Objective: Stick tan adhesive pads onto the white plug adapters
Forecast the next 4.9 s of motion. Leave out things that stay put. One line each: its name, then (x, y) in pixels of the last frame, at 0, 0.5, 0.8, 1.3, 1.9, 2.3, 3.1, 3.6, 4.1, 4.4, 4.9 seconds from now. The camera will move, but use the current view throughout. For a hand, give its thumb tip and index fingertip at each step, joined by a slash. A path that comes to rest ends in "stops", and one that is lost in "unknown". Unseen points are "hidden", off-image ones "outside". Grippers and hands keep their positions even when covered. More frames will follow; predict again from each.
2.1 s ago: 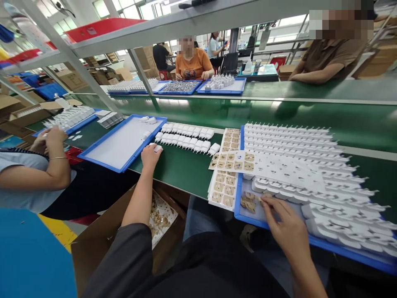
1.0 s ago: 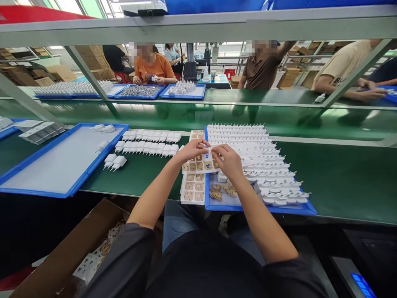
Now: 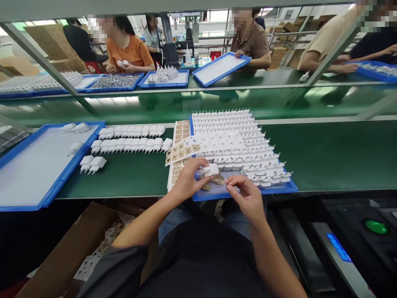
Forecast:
white plug adapter: (210, 171) (200, 188) (200, 193) (198, 195) (198, 194) (198, 194) (197, 194) (199, 196) (195, 192) (201, 193) (196, 194)
tan adhesive pad: (224, 184) (201, 206) (203, 202) (201, 196) (202, 195) (201, 197) (198, 197) (200, 201) (195, 195) (203, 195) (196, 197)
left hand: (211, 176)/(207, 169) (202, 199)/(195, 184) (203, 202)/(197, 186) (204, 201)/(199, 188) (204, 201)/(200, 188) (204, 201)/(200, 188) (200, 200)/(195, 189) (203, 200)/(198, 195) (199, 199)/(190, 190) (200, 200)/(195, 194) (201, 200)/(192, 191)
right hand: (228, 185)/(229, 186) (207, 202)/(208, 202) (209, 196)/(210, 196) (207, 191)/(208, 190) (208, 191)/(209, 191) (205, 191)/(207, 190) (206, 187)/(209, 181) (201, 191)/(201, 190) (198, 200)/(197, 185) (196, 195)/(201, 189) (202, 192)/(199, 186)

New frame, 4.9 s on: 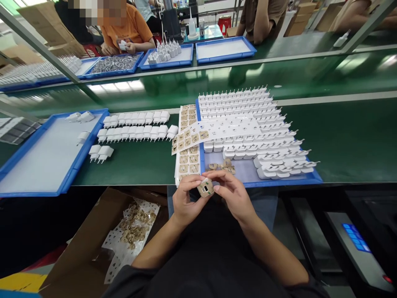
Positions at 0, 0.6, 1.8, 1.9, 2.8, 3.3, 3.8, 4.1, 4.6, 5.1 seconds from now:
white plug adapter: (205, 188) (154, 164) (116, 151) stops
left hand: (210, 192)/(201, 184) (156, 163)/(150, 155) (201, 125)/(197, 128) (201, 124)/(196, 126) (201, 122)/(199, 123) (200, 132)/(203, 127) stops
right hand: (212, 185)/(208, 178) (224, 166)/(221, 164) (206, 134)/(200, 132) (205, 134)/(200, 132) (206, 138)/(201, 132) stops

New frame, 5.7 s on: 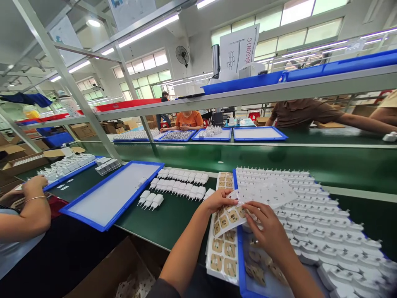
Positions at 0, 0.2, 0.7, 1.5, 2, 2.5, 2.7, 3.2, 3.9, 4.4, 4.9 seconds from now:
white backing sheet with tan pads: (253, 201) (248, 197) (249, 199) (250, 201) (244, 192) stops
white plug adapter: hidden hidden hidden hidden (278, 245) (276, 241) (252, 233) (236, 263) (246, 279) (248, 279) (249, 282)
tan adhesive pad: (233, 215) (239, 208) (239, 213) (239, 214) (277, 201) (285, 201) (280, 200) outside (256, 288) (254, 286) (250, 287)
left hand: (238, 203)/(240, 196) (237, 202)/(238, 194) (238, 205)/(241, 198) (238, 206)/(241, 199) (231, 195)/(229, 182) (276, 249)/(274, 235) (248, 232)/(239, 220) (228, 270)/(223, 241) (241, 294)/(240, 263) (242, 295)/(243, 264) (241, 295)/(245, 266)
right hand: (247, 211)/(242, 204) (250, 209)/(245, 202) (248, 210)/(241, 204) (252, 209)/(246, 207) (288, 202)/(284, 199) (298, 203)/(295, 201) (290, 203)/(287, 201) (248, 296)/outside (264, 284)/(265, 283) (260, 278)/(261, 280) (254, 279)/(256, 277)

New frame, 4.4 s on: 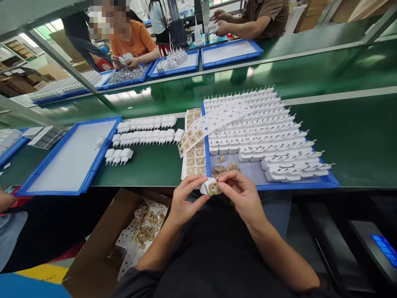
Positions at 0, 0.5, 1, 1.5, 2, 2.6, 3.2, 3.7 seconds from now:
white plug adapter: (209, 186) (208, 188) (207, 189) (204, 187) (207, 192) (206, 188) (202, 188) (166, 169)
tan adhesive pad: (214, 189) (212, 190) (209, 191) (204, 188) (210, 197) (210, 187) (207, 186) hidden
left hand: (208, 195)/(208, 178) (207, 195)/(208, 179) (205, 196)/(208, 182) (204, 195)/(198, 185) (208, 194)/(207, 195) (209, 194)/(207, 183) (208, 195)/(204, 180) (170, 170)/(168, 160)
right hand: (219, 183)/(220, 183) (214, 185)/(217, 183) (211, 186)/(214, 186) (205, 196)/(206, 179) (210, 186)/(209, 185) (214, 178)/(210, 179) (213, 179)/(209, 178) (229, 163)/(226, 158)

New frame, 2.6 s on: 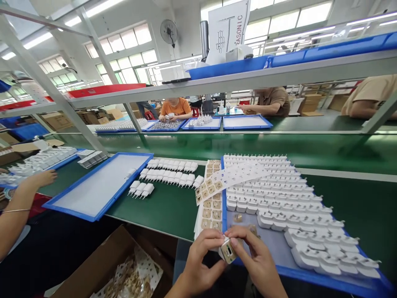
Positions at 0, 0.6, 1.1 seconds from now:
white plug adapter: (227, 251) (223, 249) (186, 216)
left hand: (225, 261)/(226, 245) (225, 262)/(223, 239) (187, 218)/(186, 207)
right hand: (233, 241)/(228, 241) (232, 241)/(228, 240) (247, 227)/(244, 220)

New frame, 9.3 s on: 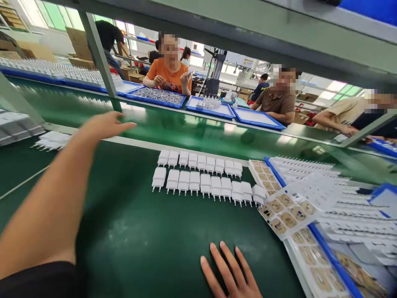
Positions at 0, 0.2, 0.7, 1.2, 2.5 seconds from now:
bunch of white plug adapters: (169, 158) (169, 158) (177, 159) (176, 159) (96, 142)
left hand: (127, 121)/(114, 117) (175, 146)/(163, 135) (189, 155)/(169, 141) (188, 163)/(164, 141) (148, 146)/(126, 140)
right hand: (212, 275)/(199, 258) (213, 283)/(201, 258) (212, 292)/(205, 261) (221, 282)/(202, 260) (212, 278)/(198, 257)

